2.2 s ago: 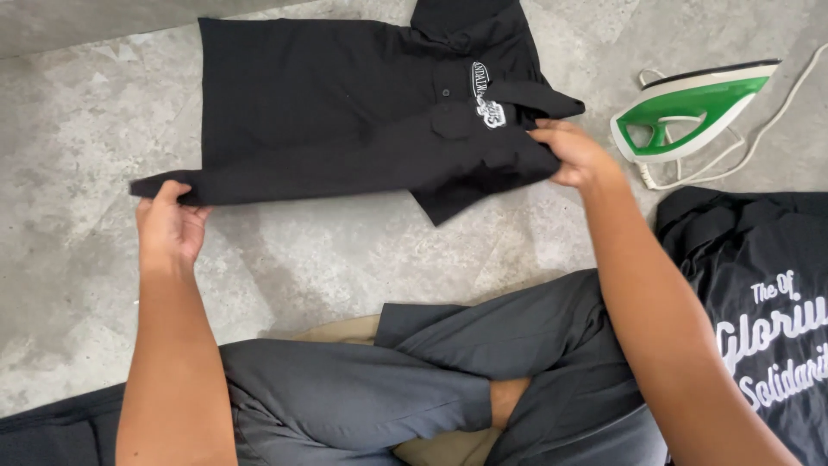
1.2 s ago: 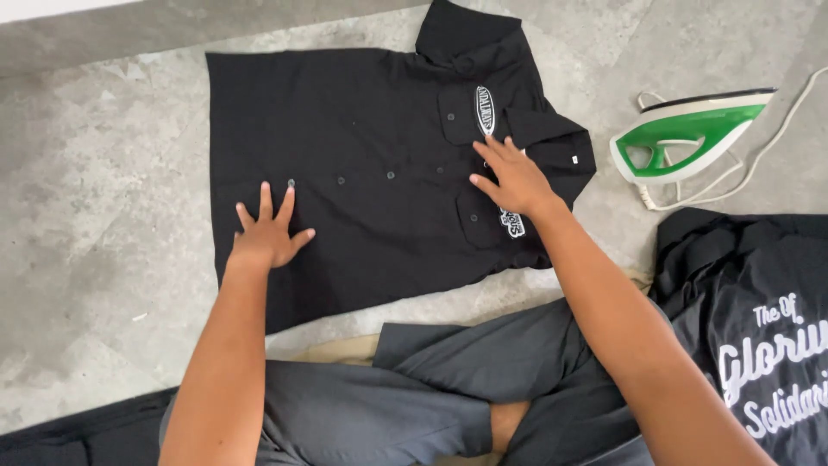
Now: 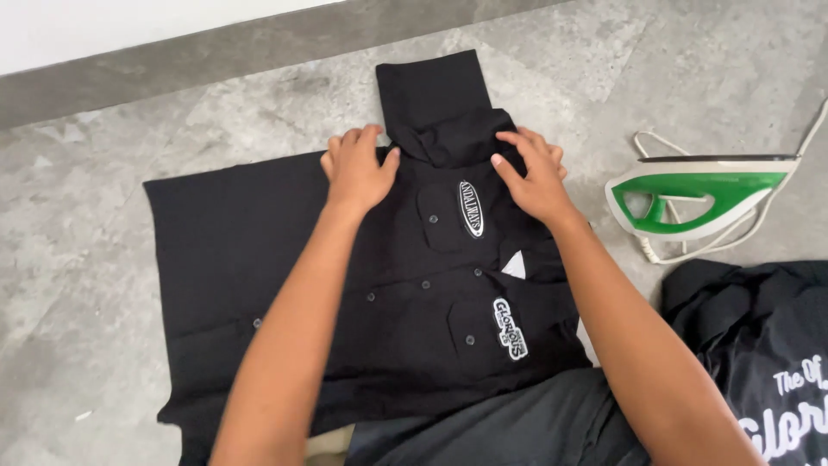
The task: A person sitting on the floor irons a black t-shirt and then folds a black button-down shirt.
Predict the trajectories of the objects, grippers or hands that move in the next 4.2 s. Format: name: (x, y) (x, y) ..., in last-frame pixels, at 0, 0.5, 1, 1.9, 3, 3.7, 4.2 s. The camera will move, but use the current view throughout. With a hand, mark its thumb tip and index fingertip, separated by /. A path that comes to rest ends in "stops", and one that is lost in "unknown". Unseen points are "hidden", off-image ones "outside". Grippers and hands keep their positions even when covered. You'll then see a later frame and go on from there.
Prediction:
black button-down shirt: (370, 278) (387, 272) (379, 296) (367, 290) (379, 284) (367, 271) (362, 236)
left hand: (396, 154)/(382, 133) (412, 108)/(396, 102) (400, 263)/(416, 252) (239, 193)/(225, 177) (417, 228)/(401, 191) (387, 250)/(363, 215) (392, 188)/(375, 173)
right hand: (493, 160)/(496, 135) (500, 155)/(496, 157) (502, 153)/(521, 171) (496, 175)/(498, 146) (483, 197)/(490, 192) (468, 232)/(481, 202) (482, 188)/(484, 166)

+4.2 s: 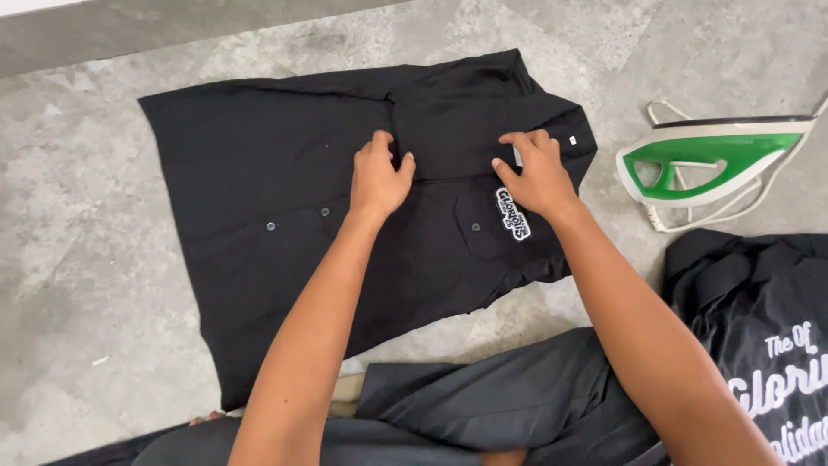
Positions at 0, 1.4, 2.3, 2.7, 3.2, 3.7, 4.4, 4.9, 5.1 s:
black button-down shirt: (373, 207) (389, 192) (377, 187) (358, 186) (361, 184) (361, 166) (352, 151) (350, 157) (352, 161)
left hand: (407, 159)/(390, 143) (422, 103)/(425, 74) (401, 186)/(370, 148) (356, 199)/(334, 164) (260, 271)/(226, 238) (292, 264)/(258, 222) (444, 308)/(416, 280) (449, 279)/(429, 249) (458, 272)/(425, 231)
right hand: (498, 166)/(502, 143) (492, 159)/(495, 133) (479, 178)/(482, 145) (477, 192)/(483, 155) (467, 204)/(474, 165) (449, 213)/(463, 184) (566, 216)/(572, 202) (533, 205)/(543, 193) (547, 187)/(554, 182)

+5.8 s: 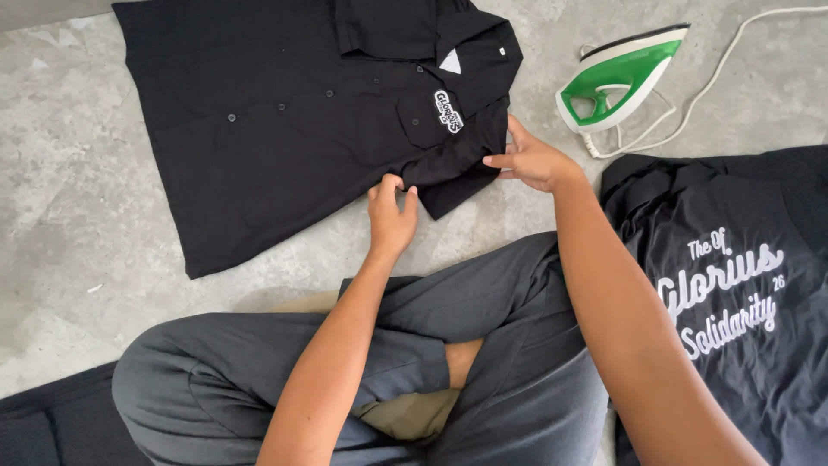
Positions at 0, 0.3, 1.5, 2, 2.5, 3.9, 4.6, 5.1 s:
black button-down shirt: (325, 104) (326, 104) (325, 85) (315, 85) (320, 91) (330, 94) (329, 92) (318, 95)
left hand: (415, 190)/(405, 190) (423, 205)/(411, 199) (277, 141)/(241, 122) (374, 154)/(343, 127) (405, 178)/(397, 149) (439, 224)/(430, 186) (437, 229)/(430, 187) (432, 211)/(421, 187)
right hand: (482, 161)/(487, 112) (495, 154)/(512, 124) (415, 121)/(427, 92) (458, 115)/(462, 84) (489, 114)/(514, 97) (502, 139)/(511, 126) (491, 143)/(513, 114) (459, 164)/(476, 126)

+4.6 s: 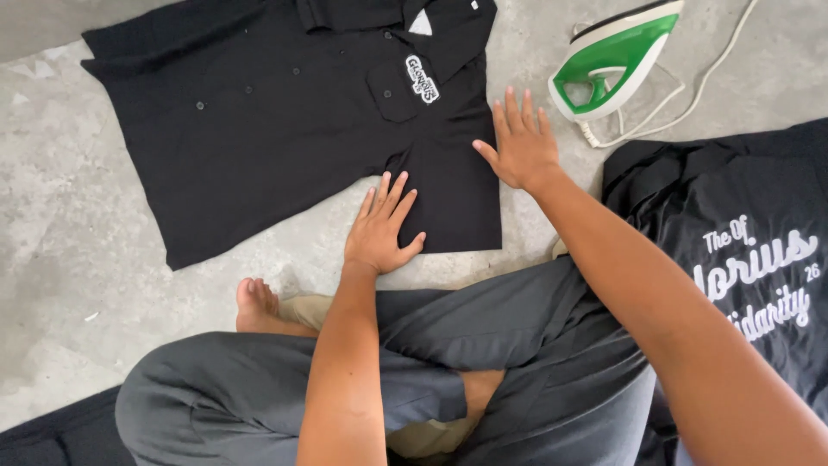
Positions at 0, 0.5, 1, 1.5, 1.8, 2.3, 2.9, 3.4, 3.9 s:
left hand: (423, 238)/(414, 192) (417, 218)/(405, 192) (413, 226)/(401, 177) (407, 248)/(398, 174) (408, 249)/(398, 175) (407, 251)/(402, 172) (413, 248)/(401, 171) (418, 247)/(400, 166) (412, 248)/(408, 167)
right hand: (476, 142)/(500, 107) (444, 166)/(461, 122) (455, 174)/(461, 123) (432, 199)/(431, 146) (439, 164)/(466, 117) (464, 165)/(479, 118) (469, 172)/(479, 126) (470, 242)/(441, 167) (473, 240)/(447, 161)

